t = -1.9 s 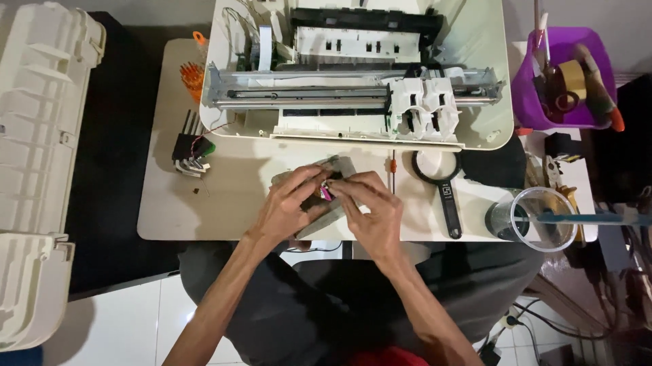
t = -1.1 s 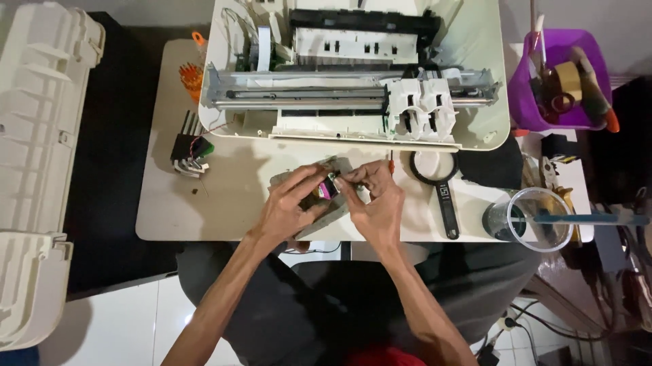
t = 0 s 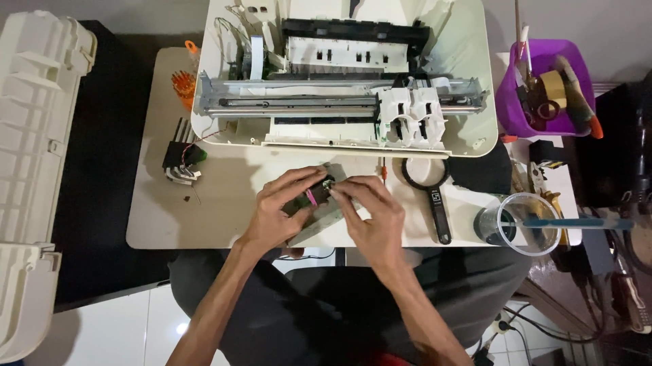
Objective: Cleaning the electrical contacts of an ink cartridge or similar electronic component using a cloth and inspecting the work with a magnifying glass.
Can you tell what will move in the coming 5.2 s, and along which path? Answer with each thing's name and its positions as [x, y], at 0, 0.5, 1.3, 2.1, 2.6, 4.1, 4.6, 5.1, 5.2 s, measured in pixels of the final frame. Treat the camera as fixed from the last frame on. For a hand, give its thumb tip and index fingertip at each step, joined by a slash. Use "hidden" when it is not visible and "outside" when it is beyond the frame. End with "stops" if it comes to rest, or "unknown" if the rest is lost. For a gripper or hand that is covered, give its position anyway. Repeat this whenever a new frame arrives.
small ink-stained white tissue wad: [329, 185] [315, 188] [327, 179] [326, 187] [358, 186] [319, 189] [331, 181] [351, 193] [349, 193]
right hand: [336, 192]/[334, 189] [328, 189]/[319, 188] [334, 189]/[328, 187] [337, 191]/[330, 189] [365, 187]/[366, 182] [330, 187]/[320, 189] [342, 184]/[338, 180] [355, 193]/[353, 187] [354, 195]/[352, 188]

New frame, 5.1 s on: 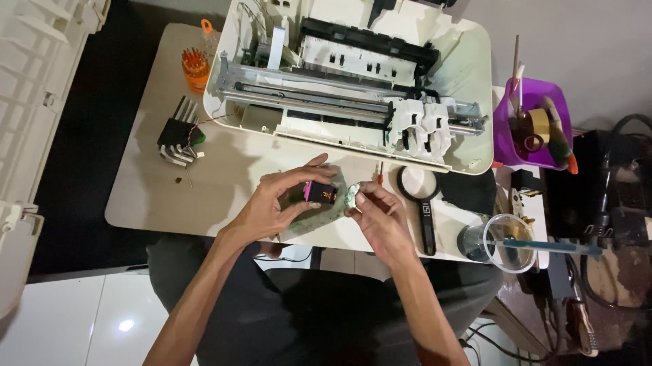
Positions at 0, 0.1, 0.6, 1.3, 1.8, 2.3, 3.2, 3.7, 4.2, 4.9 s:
black ink cartridge with magenta top: [320, 192] [320, 192] [316, 188] [315, 185] [315, 189] [324, 195] [316, 192] [314, 190] [308, 181] [305, 181]
small ink-stained white tissue wad: [352, 195] [351, 194] [324, 190] [353, 183] [330, 186] [362, 194] [326, 187] [361, 196] [349, 202] [347, 203]
left hand: [320, 204]/[332, 182] [320, 203]/[332, 179] [311, 201]/[326, 177] [312, 194]/[322, 167] [317, 199]/[325, 176] [319, 202]/[328, 181] [310, 197]/[322, 178] [306, 197]/[317, 178] [299, 192]/[322, 165] [299, 191]/[319, 166]
right hand: [357, 196]/[355, 190] [356, 197]/[355, 190] [335, 194]/[329, 191] [356, 185]/[354, 182] [338, 187]/[338, 183] [366, 193]/[365, 191] [333, 187]/[331, 188] [368, 196]/[366, 195] [353, 202]/[352, 202] [351, 204]/[351, 203]

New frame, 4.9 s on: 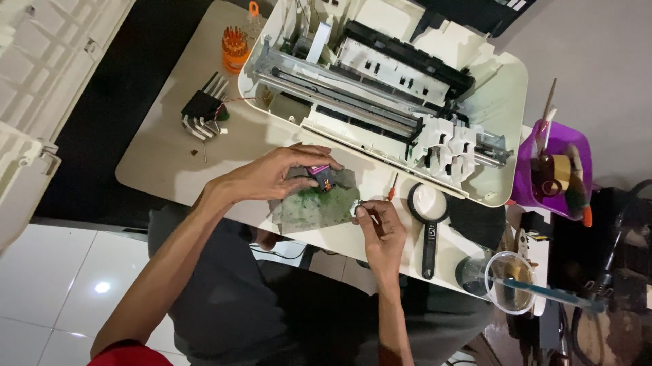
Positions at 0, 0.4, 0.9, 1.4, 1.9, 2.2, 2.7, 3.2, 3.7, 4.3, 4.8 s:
black ink cartridge with magenta top: [322, 177] [321, 179] [322, 180] [322, 181] [326, 182] [330, 180] [338, 182] [336, 183] [340, 195] [332, 194] [331, 191]
small ink-stained white tissue wad: [357, 207] [357, 208] [356, 209] [357, 209] [360, 205] [339, 190] [349, 187] [344, 193] [361, 192] [348, 194] [352, 209]
left hand: [313, 186]/[339, 164] [315, 186]/[340, 165] [312, 184]/[340, 166] [314, 188]/[338, 171] [317, 187]/[336, 173] [325, 185]/[340, 173] [335, 187]/[347, 174] [331, 187]/[347, 173] [332, 191]/[352, 180] [329, 190]/[348, 181] [323, 182]/[341, 175]
right hand: [360, 209]/[360, 209] [361, 210]/[360, 210] [361, 210]/[361, 209] [362, 210]/[362, 209] [365, 206]/[365, 205] [345, 194]/[343, 191] [344, 197]/[351, 190] [341, 200]/[346, 198] [363, 201]/[369, 193] [347, 201]/[349, 197] [355, 215]/[360, 211]

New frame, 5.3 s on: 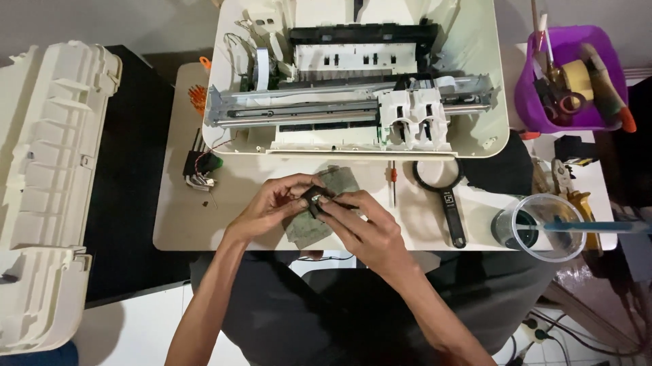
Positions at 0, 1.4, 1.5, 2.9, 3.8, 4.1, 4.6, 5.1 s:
black ink cartridge with magenta top: [315, 200] [311, 205] [311, 204] [309, 197] [301, 199] stops
small ink-stained white tissue wad: [318, 200] [320, 203] [321, 200] [311, 202] [308, 203] [340, 194] [313, 194] [343, 191]
left hand: [308, 201]/[324, 185] [305, 200]/[319, 187] [302, 200]/[318, 186] [310, 205]/[319, 186] [300, 202]/[310, 184] [290, 197]/[302, 182] [298, 196]/[307, 181] [292, 195]/[303, 181]
right hand: [327, 210]/[322, 202] [329, 209]/[324, 207] [327, 207]/[325, 208] [323, 209]/[315, 209] [322, 210]/[314, 205] [343, 202]/[344, 196] [318, 199]/[319, 195] [345, 199]/[348, 195]

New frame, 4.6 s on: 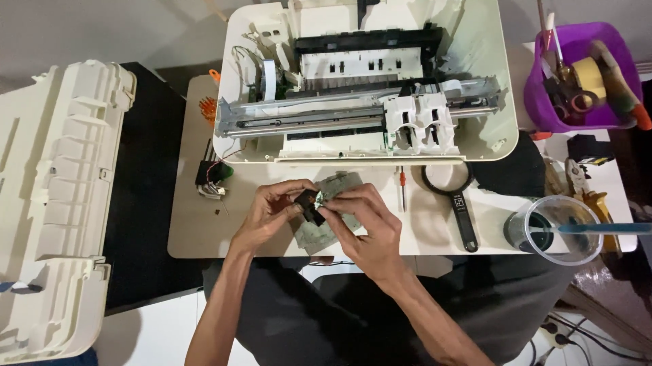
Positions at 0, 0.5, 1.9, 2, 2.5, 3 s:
black ink cartridge with magenta top: [309, 206] [307, 205] [304, 194] [304, 200] [302, 197] [315, 202]
small ink-stained white tissue wad: [320, 200] [350, 196] [318, 225] [332, 219] [313, 224] [345, 203]
left hand: [305, 202]/[314, 188] [299, 202]/[310, 188] [299, 192]/[303, 171] [295, 195]/[302, 175] [298, 194]/[304, 176] [308, 202]/[316, 184]
right hand: [325, 205]/[325, 202] [352, 204]/[354, 200] [329, 227]/[320, 224] [341, 225]/[335, 219] [326, 226]/[314, 222] [352, 211]/[348, 204]

